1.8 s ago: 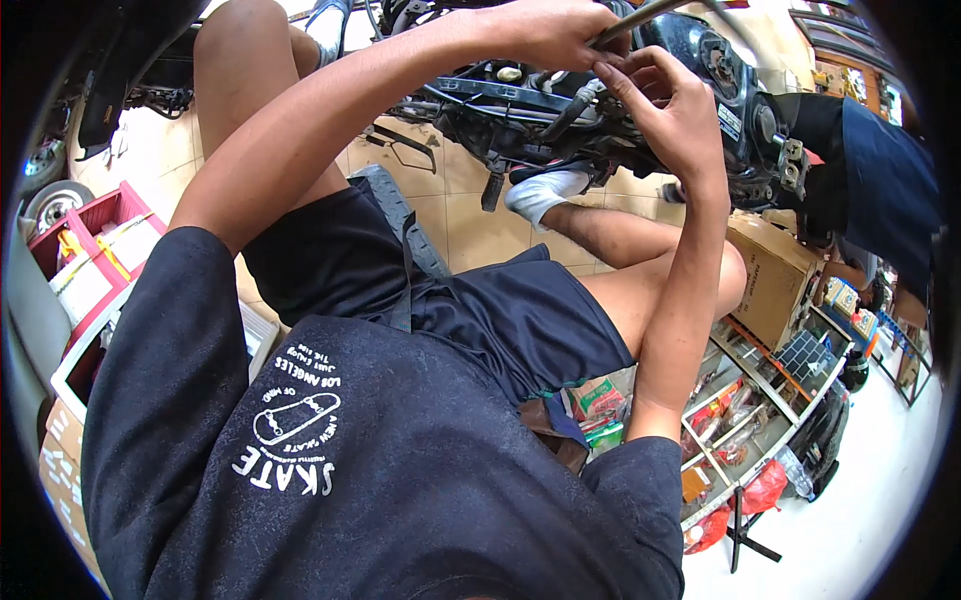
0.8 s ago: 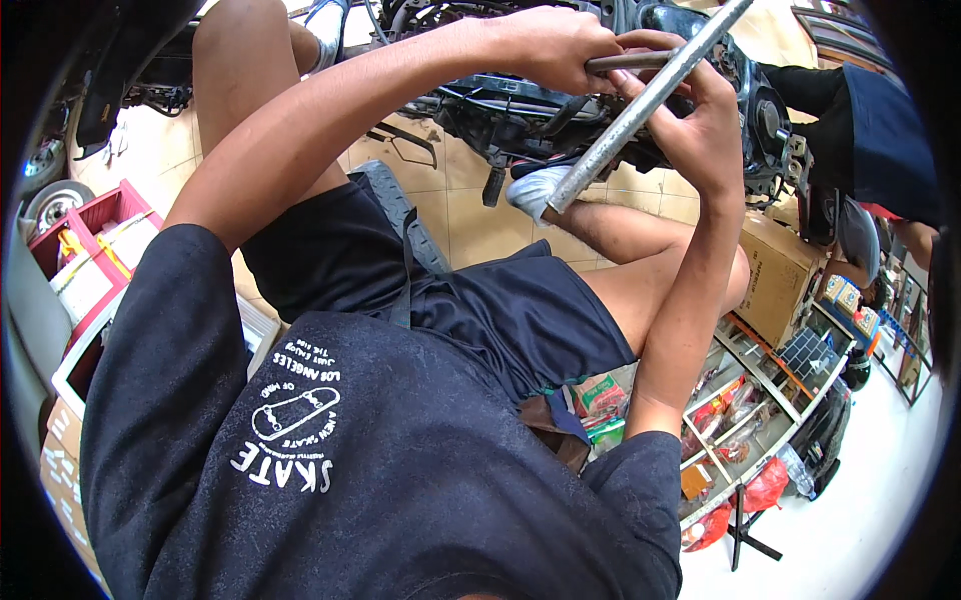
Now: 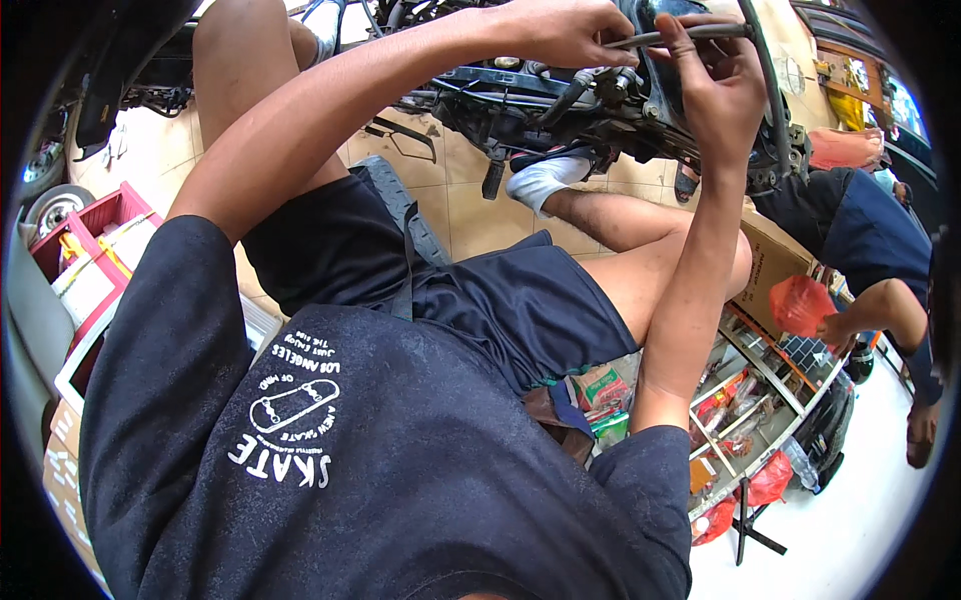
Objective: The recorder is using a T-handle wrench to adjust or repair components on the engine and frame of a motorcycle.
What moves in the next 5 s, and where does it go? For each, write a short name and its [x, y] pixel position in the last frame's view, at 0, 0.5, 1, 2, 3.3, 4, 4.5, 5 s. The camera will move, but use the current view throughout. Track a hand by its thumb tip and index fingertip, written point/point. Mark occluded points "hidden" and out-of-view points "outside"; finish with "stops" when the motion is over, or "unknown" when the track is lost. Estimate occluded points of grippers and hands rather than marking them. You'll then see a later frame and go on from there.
metal T-handle wrench: [703, 31] [679, 28] [697, 38] [639, 23] [596, 9] [615, 21] [588, 25] [602, 26]
left hand: [625, 61]/[599, 48] [613, 69]/[597, 42] [610, 52]/[607, 44] [593, 69]/[590, 47] [557, 51]/[568, 41] [568, 58]/[572, 51] [550, 62]/[554, 50] [569, 70]/[573, 59]
right hand: [672, 27]/[679, 23] [635, 44]/[628, 20] [641, 34]/[644, 21] [624, 45]/[623, 29] [577, 44]/[580, 32] [597, 47]/[598, 19] [579, 47]/[598, 38] [594, 59]/[594, 44]

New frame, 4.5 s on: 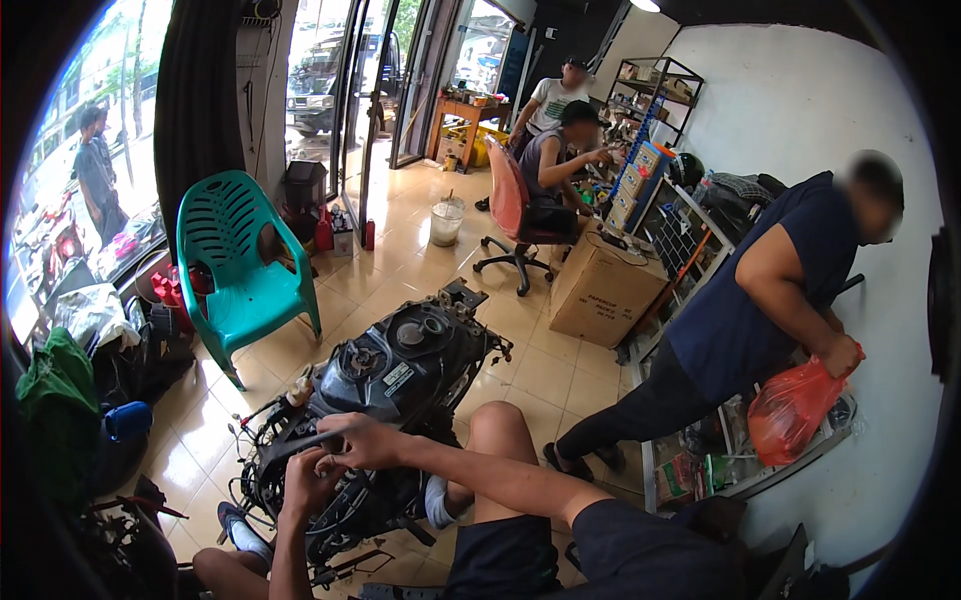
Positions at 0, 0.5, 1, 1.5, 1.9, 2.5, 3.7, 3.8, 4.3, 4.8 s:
metal T-handle wrench: [324, 439] [326, 433] [337, 440] [339, 431] [342, 436] [333, 421] [325, 429] [325, 432] [324, 433] [330, 428]

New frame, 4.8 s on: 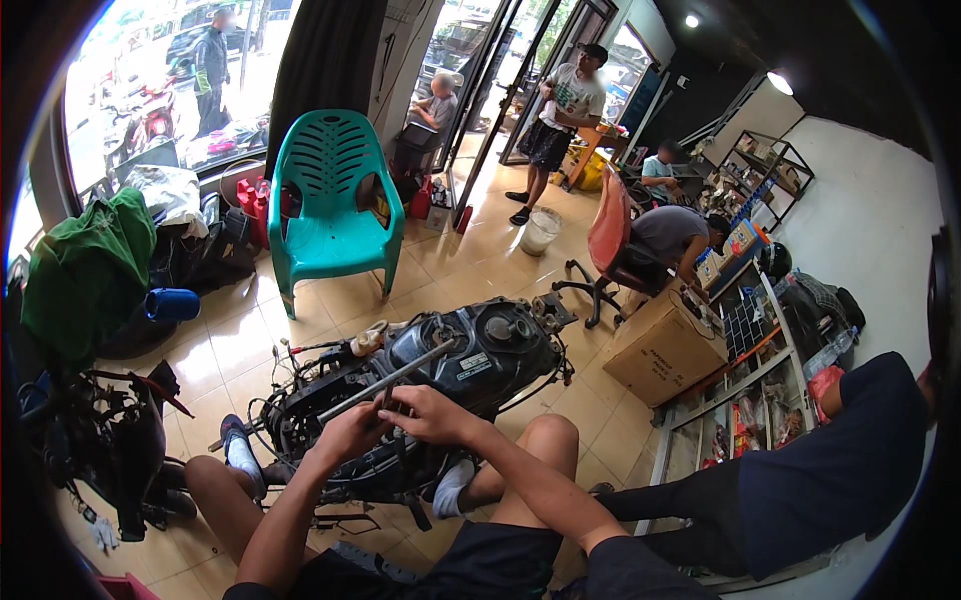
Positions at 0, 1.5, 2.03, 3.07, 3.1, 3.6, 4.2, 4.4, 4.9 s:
metal T-handle wrench: [387, 388] [409, 379] [392, 364] [371, 393] [369, 392] [368, 389] [357, 389] [352, 373] [366, 385]
left hand: [390, 427]/[388, 415] [397, 420]/[391, 413] [391, 414]/[388, 401] [364, 410]/[357, 397] [364, 410]/[356, 395] [374, 411]/[364, 394] [379, 414]/[370, 402] [370, 408]/[359, 401] [386, 415]/[376, 401]
right hand: [383, 416]/[378, 407] [381, 409]/[379, 399] [375, 398]/[382, 385] [371, 388]/[372, 377] [371, 389]/[371, 377] [371, 394]/[379, 381] [373, 395]/[375, 390] [365, 388]/[365, 371] [379, 392]/[388, 378]

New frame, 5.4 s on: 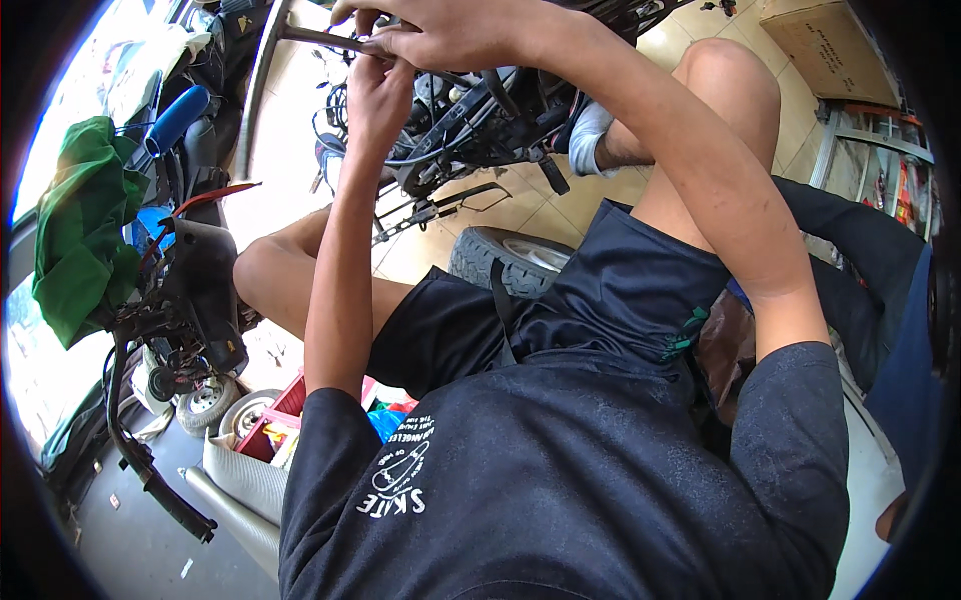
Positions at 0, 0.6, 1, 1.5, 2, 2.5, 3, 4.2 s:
metal T-handle wrench: [315, 37] [336, 25] [364, 90] [332, 89] [411, 1] [397, 20] [377, 40] [348, 61]
left hand: [409, 46]/[415, 39] [433, 56]/[424, 46] [442, 60]/[417, 26] [432, 63]/[416, 53] [456, 51]/[443, 54] [449, 52]/[448, 49] [438, 60]/[441, 60] [437, 45]/[436, 34]
right hand: [382, 24]/[381, 16] [399, 68]/[423, 25] [411, 78]/[409, 17] [392, 100]/[365, 92] [392, 63]/[416, 22] [380, 69]/[389, 39] [426, 41]/[379, 41] [408, 72]/[430, 34]

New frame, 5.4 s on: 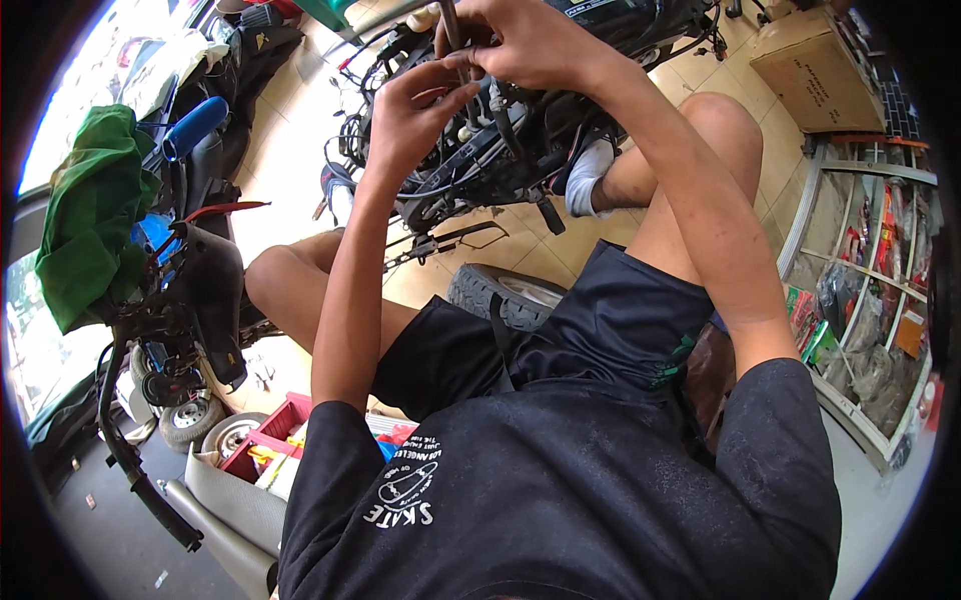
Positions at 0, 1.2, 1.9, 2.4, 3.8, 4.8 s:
metal T-handle wrench: [451, 21] [475, 45] [472, 47] [449, 51] [442, 60] [452, 71]
left hand: [472, 86]/[464, 65] [482, 95]/[459, 48] [486, 101]/[468, 70] [483, 102]/[471, 79] [474, 107]/[470, 99] [475, 103]/[477, 87]
right hand: [459, 56]/[457, 40] [470, 79]/[453, 72] [455, 79]/[456, 64] [451, 82]/[452, 68] [440, 91]/[447, 69] [458, 105]/[449, 95]

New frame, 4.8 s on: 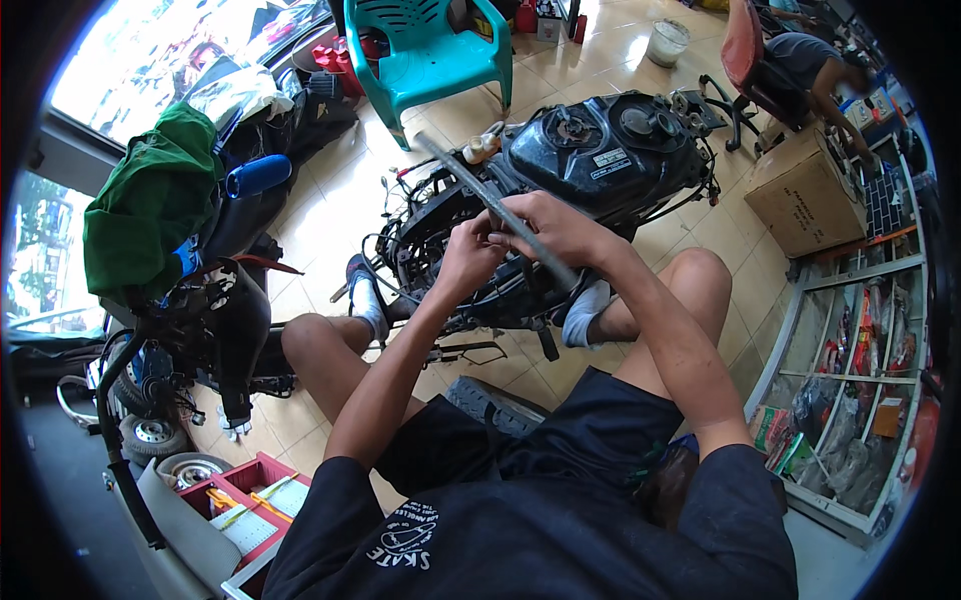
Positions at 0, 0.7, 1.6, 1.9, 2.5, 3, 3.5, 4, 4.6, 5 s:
metal T-handle wrench: [497, 210] [511, 210] [499, 209] [504, 194] [510, 196] [503, 212] [535, 170] [528, 160] [526, 170] [525, 173]
right hand: [500, 242]/[493, 231] [476, 237]/[496, 220] [489, 233]/[497, 219] [499, 210]/[496, 202] [500, 223]/[510, 209] [498, 232]/[498, 228] [506, 187]/[498, 178] [512, 181]/[506, 174] [513, 186]/[501, 176] [512, 190]/[498, 180]

